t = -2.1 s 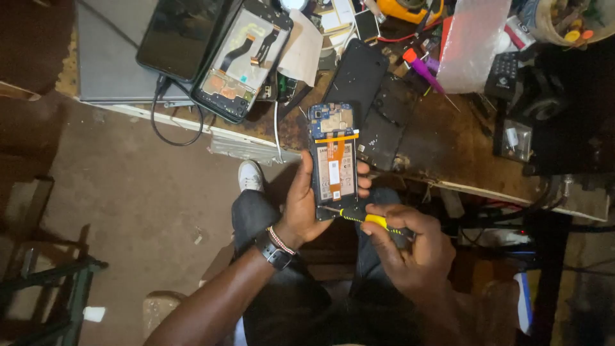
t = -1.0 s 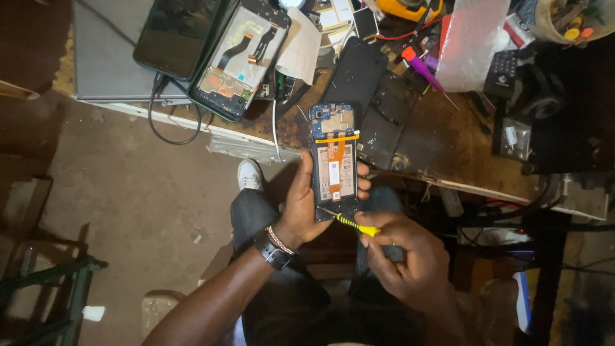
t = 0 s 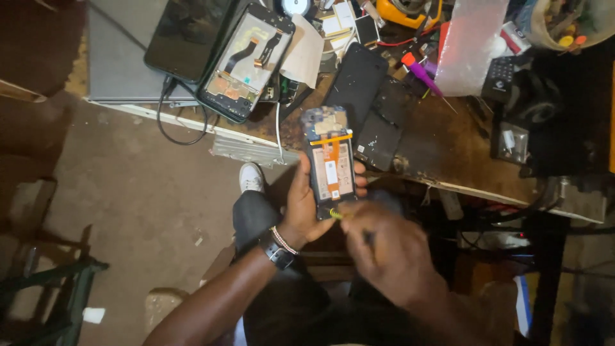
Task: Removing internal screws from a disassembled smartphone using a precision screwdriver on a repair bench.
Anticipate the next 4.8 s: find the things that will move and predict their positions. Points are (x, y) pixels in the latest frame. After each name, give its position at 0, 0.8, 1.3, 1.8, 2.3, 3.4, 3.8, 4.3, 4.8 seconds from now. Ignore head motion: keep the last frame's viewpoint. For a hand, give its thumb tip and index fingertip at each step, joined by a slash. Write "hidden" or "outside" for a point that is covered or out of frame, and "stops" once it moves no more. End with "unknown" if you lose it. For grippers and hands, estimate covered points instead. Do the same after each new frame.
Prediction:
opened smartphone with orange ribbon cables: (332, 161) (321, 157) (330, 156) (330, 157) (331, 158) (333, 156) (332, 151) (337, 136) (331, 140)
yellow and black precision screwdriver: (350, 221) (347, 204) (345, 213) (347, 214) (352, 212) (395, 217) (411, 205) (427, 191) (441, 180)
left hand: (300, 156)/(355, 162) (289, 149)/(342, 148) (299, 151)/(349, 151) (299, 150)/(351, 151) (301, 151)/(352, 150) (303, 149)/(356, 149) (302, 154)/(358, 158) (308, 137)/(354, 131) (297, 134)/(352, 129)
right hand: (353, 232)/(346, 226) (334, 231)/(362, 196) (346, 236)/(353, 230) (353, 232)/(352, 225) (357, 223)/(356, 221) (400, 222)/(420, 217) (332, 211)/(333, 205) (396, 147)/(393, 149) (440, 168)/(453, 160)

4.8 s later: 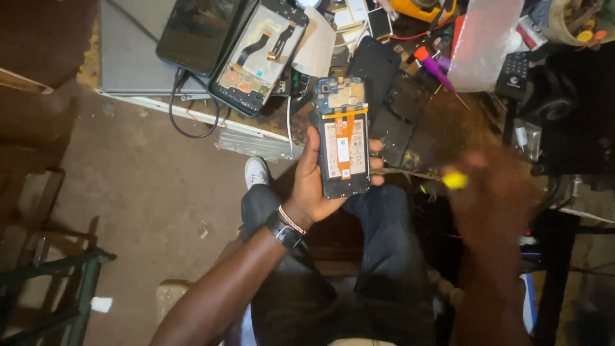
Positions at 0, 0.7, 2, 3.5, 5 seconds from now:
yellow and black precision screwdriver: (454, 180) (426, 203) (412, 199) (417, 186) (417, 192)
left hand: (310, 130)/(365, 126) (313, 134)/(369, 134) (315, 138)/(366, 145) (311, 140)/(362, 140) (304, 138)/(359, 139)
right hand: (453, 168)/(466, 160) (420, 204)/(451, 203) (414, 195)/(432, 195) (411, 183)/(440, 180) (410, 201)/(431, 190)

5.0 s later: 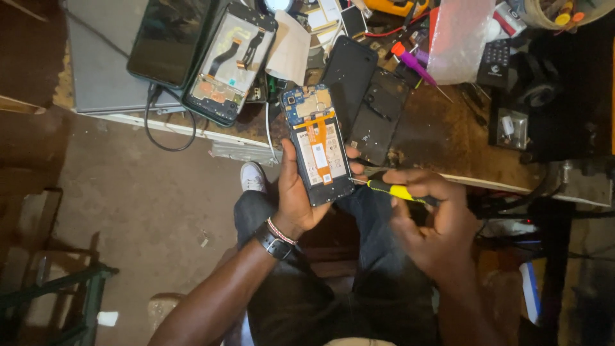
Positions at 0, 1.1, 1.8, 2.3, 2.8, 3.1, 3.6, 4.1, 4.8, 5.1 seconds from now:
yellow and black precision screwdriver: (396, 190) (402, 189) (401, 189) (399, 202) (408, 199) (413, 197) (421, 194) (397, 221) (379, 203) (372, 205)
left hand: (284, 142)/(339, 139) (285, 143)/(340, 133) (285, 142)/(339, 132) (288, 143)/(342, 141) (293, 151)/(344, 144) (285, 147)/(337, 140) (287, 145)/(341, 141) (288, 149)/(347, 142) (295, 146)/(351, 152) (293, 140)/(348, 145)
right hand: (389, 199)/(409, 188) (398, 194)/(419, 187) (399, 194)/(419, 187) (374, 184)/(372, 176) (353, 180)/(363, 186) (376, 152)/(378, 150) (425, 161)/(418, 154) (402, 223)/(428, 219) (389, 198)/(399, 196) (371, 203)/(376, 204)

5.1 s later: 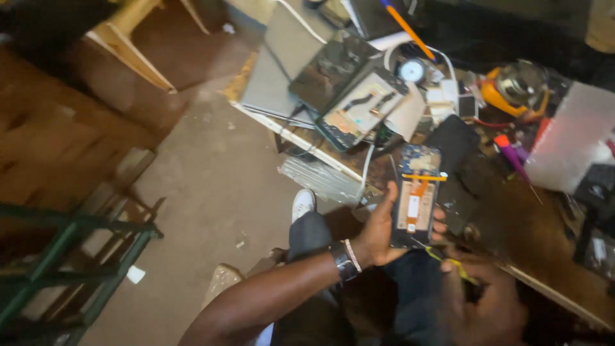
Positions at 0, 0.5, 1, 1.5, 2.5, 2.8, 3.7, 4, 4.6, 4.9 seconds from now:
opened smartphone with orange ribbon cables: (416, 197) (420, 198) (421, 201) (418, 204) (362, 256) (350, 275) (346, 287) (341, 281) (332, 275) (337, 286)
yellow and black precision screwdriver: (453, 264) (458, 246) (458, 262) (462, 268) (424, 330) outside outside outside outside outside
left hand: (389, 183)/(438, 205) (397, 181)/(445, 218) (394, 185)/(440, 206) (392, 187)/(440, 209) (329, 250)/(385, 250) (318, 270)/(382, 279) (308, 281)/(369, 279) (302, 275)/(364, 269) (293, 273)/(358, 267) (298, 281)/(364, 277)
right hand: (452, 262)/(457, 266) (471, 231)/(481, 250) (460, 273)/(445, 248) (459, 264)/(476, 264) (423, 326)/(432, 317) outside/(414, 343) outside outside outside outside

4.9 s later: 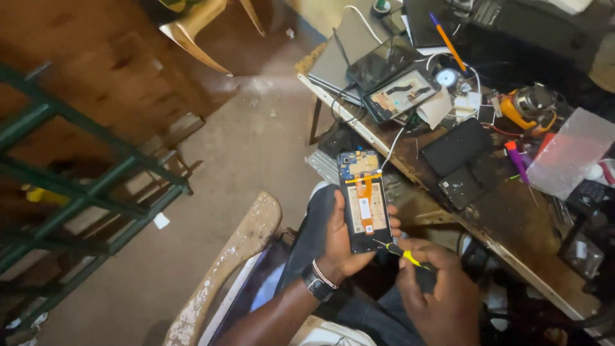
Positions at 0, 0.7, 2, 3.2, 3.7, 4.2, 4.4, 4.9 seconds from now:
opened smartphone with orange ribbon cables: (365, 202) (337, 200) (310, 203) (390, 207) (414, 191) (441, 175) (440, 173) (477, 144)
yellow and black precision screwdriver: (406, 256) (395, 249) (399, 200) (457, 269) hidden hidden hidden hidden
left hand: (336, 193)/(387, 199) (308, 198)/(361, 199) (281, 200)/(328, 199) (359, 200)/(413, 203) (387, 188)/(436, 191) (424, 188)/(454, 184) (422, 180)/(448, 175) (462, 146)/(487, 155)
right hand: (405, 262)/(416, 254) (391, 250)/(411, 242) (382, 204)/(381, 188) (455, 274)/(476, 273) (473, 255)/(460, 244) (450, 216)/(454, 215) (448, 210)/(454, 214) (495, 185)/(497, 187)

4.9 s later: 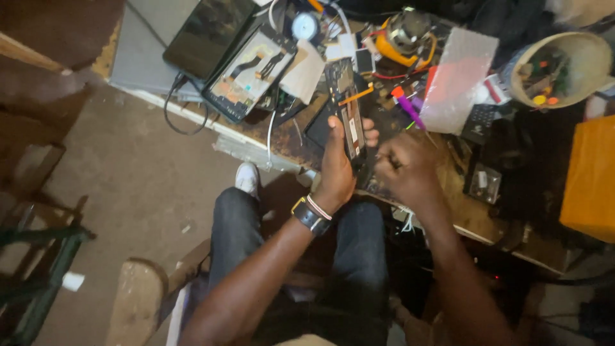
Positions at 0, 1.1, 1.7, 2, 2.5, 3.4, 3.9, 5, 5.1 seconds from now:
opened smartphone with orange ribbon cables: (349, 115) (319, 162) (323, 194) (325, 196) (324, 203) (309, 196) (306, 198) (302, 187) (300, 185)
yellow and black precision screwdriver: hidden (428, 213) (361, 306) (365, 301) (355, 296) (349, 300) (340, 294) (334, 296) (339, 290)
left hand: (331, 126)/(365, 123) (282, 157)/(342, 155) (286, 190)/(354, 199) (291, 193)/(351, 193) (292, 197)/(348, 197) (276, 193)/(332, 191) (274, 193)/(331, 192) (266, 185)/(326, 177) (264, 184)/(324, 176)
right hand: (380, 157)/(382, 159) (449, 199)/(447, 194) (356, 308)/(382, 311) (357, 302)/(368, 292) (356, 297)/(359, 297) (348, 290)/(364, 297) (339, 299)/(343, 305) (334, 307)/(342, 312) (333, 302)/(342, 288)

